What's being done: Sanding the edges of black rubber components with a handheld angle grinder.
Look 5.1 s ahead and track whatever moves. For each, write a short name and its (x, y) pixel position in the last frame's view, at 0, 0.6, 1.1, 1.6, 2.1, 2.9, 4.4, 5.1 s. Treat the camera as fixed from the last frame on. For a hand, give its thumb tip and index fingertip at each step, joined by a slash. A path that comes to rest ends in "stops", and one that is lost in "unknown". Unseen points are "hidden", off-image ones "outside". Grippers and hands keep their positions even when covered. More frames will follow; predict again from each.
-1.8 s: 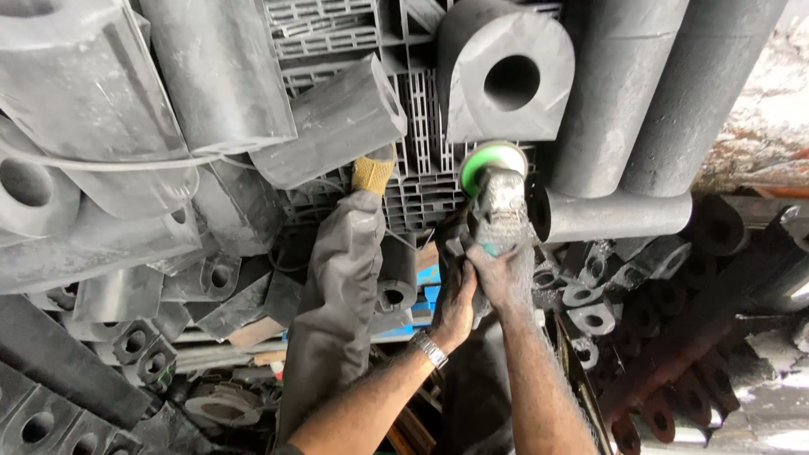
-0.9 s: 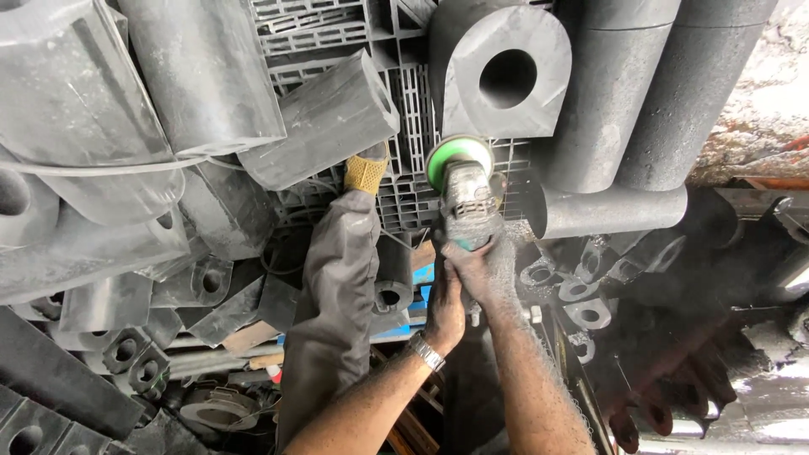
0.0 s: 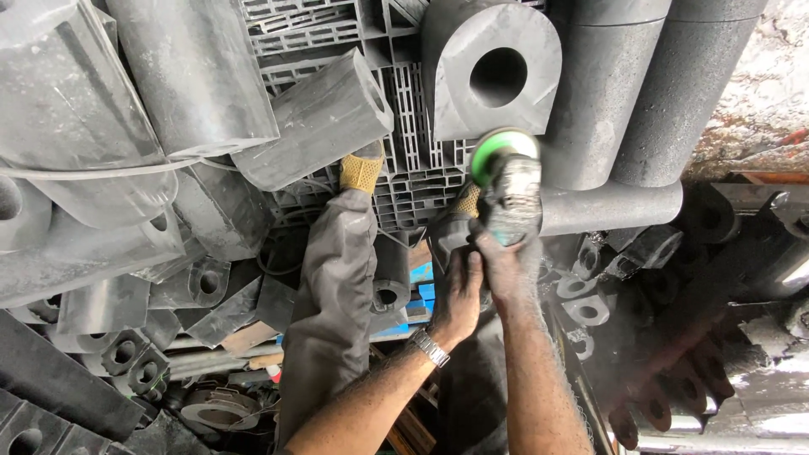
angle grinder with green disc: (511, 195) (485, 194) (487, 188) (503, 186) (509, 188) (481, 157) (504, 112) (467, 139)
left hand: (468, 258)/(463, 239) (471, 253)/(458, 235) (477, 263)/(461, 235) (471, 256)/(460, 235) (476, 264)/(469, 245) (472, 262)/(454, 228) (464, 197)/(463, 195) (456, 220)/(442, 201)
right hand: (469, 230)/(488, 211) (469, 230)/(491, 201) (466, 230)/(485, 209) (469, 234)/(482, 213) (467, 230)/(487, 215) (446, 209)/(469, 195) (450, 169)/(475, 146) (445, 185)/(470, 152)

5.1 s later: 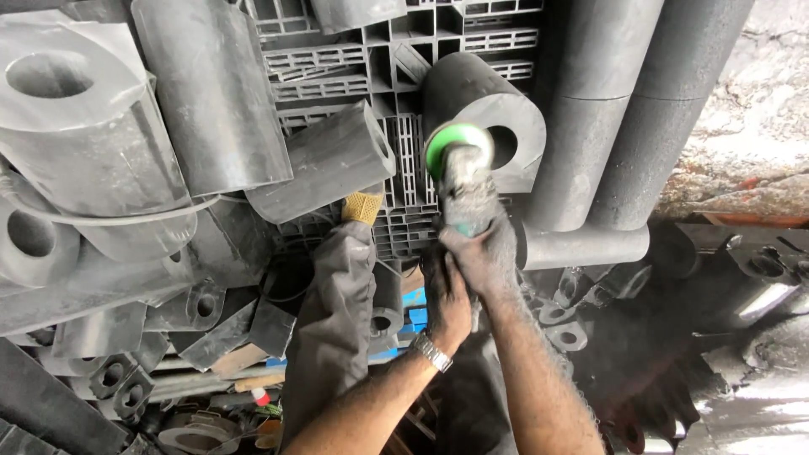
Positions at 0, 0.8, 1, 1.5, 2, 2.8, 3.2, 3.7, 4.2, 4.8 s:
angle grinder with green disc: (465, 187) (530, 193) (515, 172) (531, 198) (538, 201) (536, 203) (532, 199) (523, 209) (513, 220) (478, 232)
left hand: (454, 261)/(440, 240) (489, 250)/(484, 242) (477, 245)/(477, 243) (487, 264)/(469, 251) (495, 269)/(468, 249) (494, 272)/(475, 254) (491, 268)/(474, 252) (481, 275)/(461, 254) (476, 285)/(455, 265) (456, 290)/(449, 273)
right hand: (445, 231)/(468, 200) (492, 219)/(496, 209) (482, 215)/(496, 211) (494, 229)/(517, 219) (505, 237)/(512, 226) (501, 244)/(502, 229) (498, 234)/(532, 227) (487, 241)/(498, 230) (483, 255)/(503, 237) (457, 269)/(476, 245)

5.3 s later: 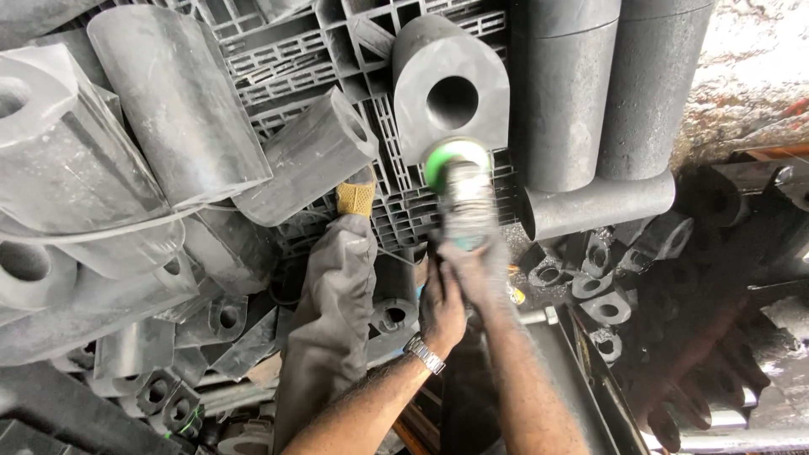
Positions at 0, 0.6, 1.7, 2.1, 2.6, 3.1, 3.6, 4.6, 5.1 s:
angle grinder with green disc: (465, 200) (495, 198) (484, 202) (496, 190) (447, 172) (442, 169) (461, 206) (449, 207) (448, 191)
left hand: (444, 267)/(433, 244) (468, 267)/(457, 252) (462, 267)/(461, 253) (469, 256)/(458, 238) (447, 247)/(434, 226) (442, 248)/(431, 227) (448, 277)/(445, 259) (434, 276)/(435, 262) (430, 263)/(424, 247)
right hand: (437, 248)/(457, 220) (458, 239)/(488, 224) (452, 243)/(482, 223) (461, 228)/(499, 217) (425, 218)/(446, 186) (424, 219)/(451, 185) (432, 254)/(454, 229) (411, 253)/(435, 226) (410, 237)/(434, 212)

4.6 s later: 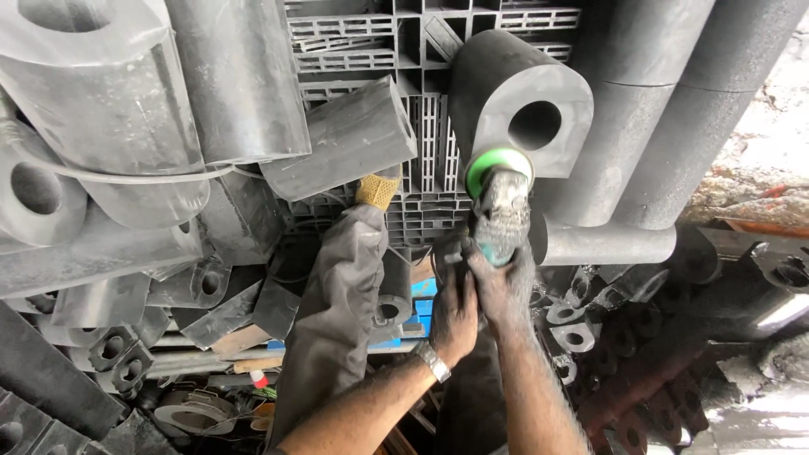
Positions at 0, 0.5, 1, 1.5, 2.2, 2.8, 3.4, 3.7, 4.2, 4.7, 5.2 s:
angle grinder with green disc: (502, 210) (506, 195) (501, 200) (519, 206) (553, 221) (538, 216) (529, 218) (496, 198) (499, 194) (510, 165) (532, 148)
left hand: (470, 274)/(466, 261) (470, 261)/(459, 244) (465, 266)/(461, 252) (479, 273)/(469, 256) (511, 276)/(502, 268) (498, 276)/(480, 253) (498, 288)/(484, 267) (475, 273)/(467, 253) (474, 266)/(471, 248) (486, 255)/(477, 230) (498, 235)/(480, 213)
right hand: (466, 247)/(487, 226) (469, 231)/(490, 212) (462, 236)/(485, 219) (482, 239)/(506, 229) (514, 251)/(539, 239) (496, 255)/(516, 240) (495, 257)/(514, 237) (467, 246)/(492, 221) (468, 235)/(497, 212) (476, 212)/(499, 191) (492, 192)/(521, 169)

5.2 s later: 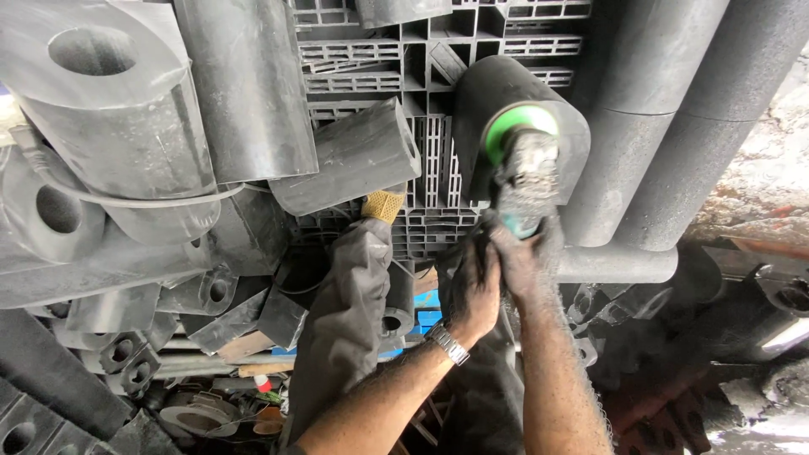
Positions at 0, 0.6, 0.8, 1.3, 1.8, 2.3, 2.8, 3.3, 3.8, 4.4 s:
angle grinder with green disc: (526, 176) (573, 185) (556, 211) (524, 177) (566, 203) (562, 195) (541, 159) (512, 150) (548, 166) (555, 173)
left hand: (493, 259)/(476, 234) (518, 255)/(502, 249) (516, 273)/(508, 261) (489, 254)/(469, 232) (518, 265)/(507, 256) (516, 266)/(499, 249) (501, 239)/(485, 219) (483, 233)/(469, 224) (492, 222)/(476, 217) (500, 231)/(482, 231)
right hand: (484, 223)/(514, 197) (527, 224)/(542, 215) (518, 242)/(543, 233) (488, 224)/(514, 197) (524, 243)/(520, 235) (521, 236)/(547, 216) (501, 202)/(526, 186) (488, 192)/(511, 185) (500, 192)/(520, 199) (524, 192)/(526, 194)

